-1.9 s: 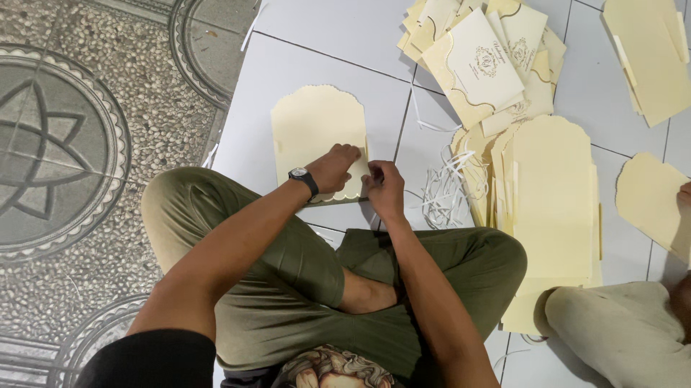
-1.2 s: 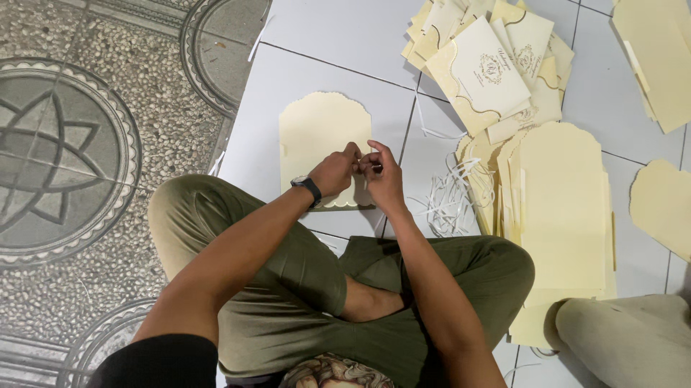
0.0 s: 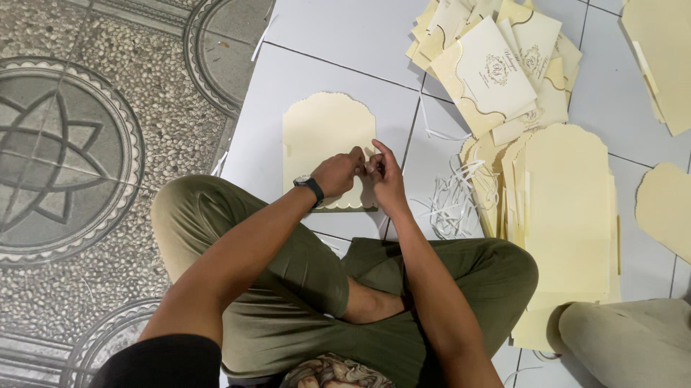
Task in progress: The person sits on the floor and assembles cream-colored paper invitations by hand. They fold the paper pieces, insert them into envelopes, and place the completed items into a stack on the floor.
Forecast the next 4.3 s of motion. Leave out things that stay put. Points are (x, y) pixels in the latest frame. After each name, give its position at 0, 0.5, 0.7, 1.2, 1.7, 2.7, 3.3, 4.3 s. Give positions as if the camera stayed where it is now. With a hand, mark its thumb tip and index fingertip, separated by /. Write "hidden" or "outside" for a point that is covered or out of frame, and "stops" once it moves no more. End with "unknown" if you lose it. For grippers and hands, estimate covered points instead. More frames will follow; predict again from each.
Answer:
cream scalloped invitation envelope: (328, 150) (328, 151) (328, 151) (327, 171) (329, 178) stops
white tape backing strip: hidden hidden hidden (436, 182) (471, 168) hidden hidden hidden
left hand: (357, 169)/(359, 165) (357, 168)/(358, 165) (357, 168)/(358, 165) (356, 169)/(358, 165) (352, 192)/(364, 167) (350, 194)/(368, 156) (351, 201)/(362, 161) (346, 209)/(365, 154)
right hand: (371, 169)/(372, 142) (365, 166)/(364, 165) (369, 164)/(366, 166) (455, 174)/(457, 172) (492, 178)/(494, 175) (375, 167)/(379, 158) (372, 162)/(376, 158) (393, 199)/(395, 174)

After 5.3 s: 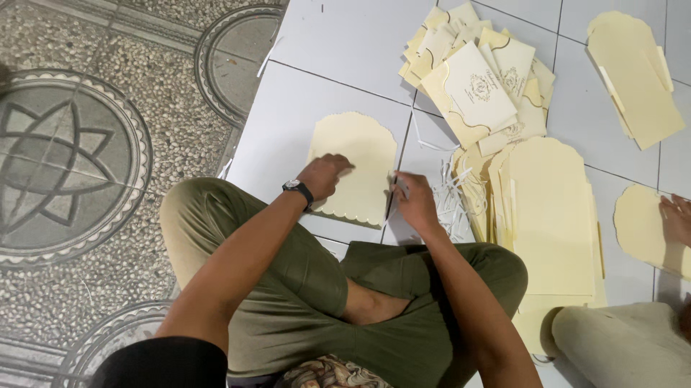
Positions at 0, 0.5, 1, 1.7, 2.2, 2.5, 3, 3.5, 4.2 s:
cream scalloped invitation envelope: (350, 168) (349, 170) (363, 174) (368, 187) (361, 180) (352, 168) (343, 148) (338, 149) (339, 154)
left hand: (336, 178)/(352, 167) (326, 158)/(316, 117) (332, 153)/(338, 138) (333, 135)/(344, 146) (368, 155)/(370, 146) (347, 135)/(348, 141) (341, 151)/(350, 123) (331, 187)/(336, 132) (291, 192)/(326, 132)
right hand: (395, 186)/(398, 170) (389, 178)/(415, 151) (403, 172)/(407, 161) (421, 179)/(411, 169) (383, 175)/(386, 175) (404, 181)/(404, 179) (376, 178)/(367, 177) (335, 188)/(341, 140) (369, 197)/(373, 136)

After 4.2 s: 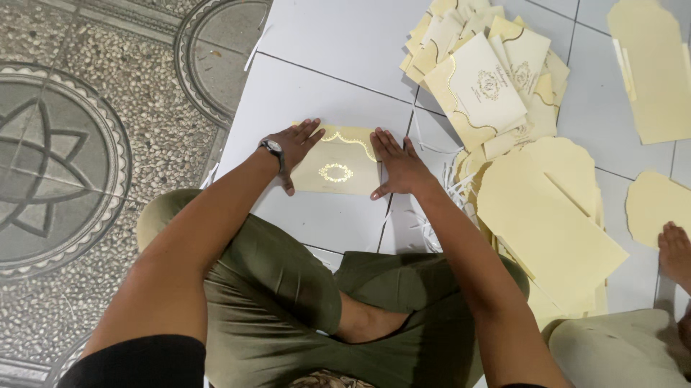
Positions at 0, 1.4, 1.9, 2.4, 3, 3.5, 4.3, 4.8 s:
cream scalloped invitation envelope: (336, 161) (515, 79) stops
cream scalloped invitation envelope: (548, 232) (548, 232) (574, 239) (503, 216) (346, 189) (372, 158) (348, 201) (338, 213)
left hand: (284, 196)/(321, 131) (356, 208)/(358, 143) (360, 211)/(359, 147) (339, 118)/(372, 139) (316, 156)/(329, 138) (344, 122)/(347, 108) (379, 159)/(382, 151) (381, 164)/(389, 163)
right hand: (368, 203)/(373, 137) (570, 46)/(602, 14) (478, 215)/(500, 209) (421, 218)/(419, 210) (388, 203)/(394, 189) (409, 188)/(413, 181) (385, 157)/(389, 146) (393, 162)/(392, 158)

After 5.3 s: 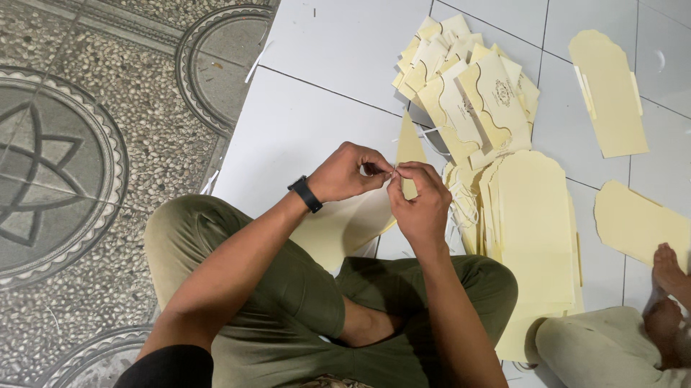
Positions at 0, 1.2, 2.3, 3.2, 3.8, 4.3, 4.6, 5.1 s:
cream scalloped invitation envelope: (362, 210) (358, 211) (357, 167) (332, 200) (330, 207) (327, 209) stops
white tape backing strip: (394, 172) (401, 178) hidden (421, 134) stops
left hand: (387, 178)/(393, 176) (387, 183)/(393, 181) (333, 130)/(340, 119) (316, 152)/(324, 140) (318, 155)/(327, 153) (303, 164)/(324, 152) (300, 171)/(321, 155) (296, 176)/(320, 156)
right hand: (399, 172)/(399, 173) (408, 178)/(406, 176) (407, 189)/(409, 180) (388, 187)/(387, 180) (380, 195)/(371, 182) (387, 203)/(367, 185) (386, 214)/(369, 189) (379, 219)/(364, 188)

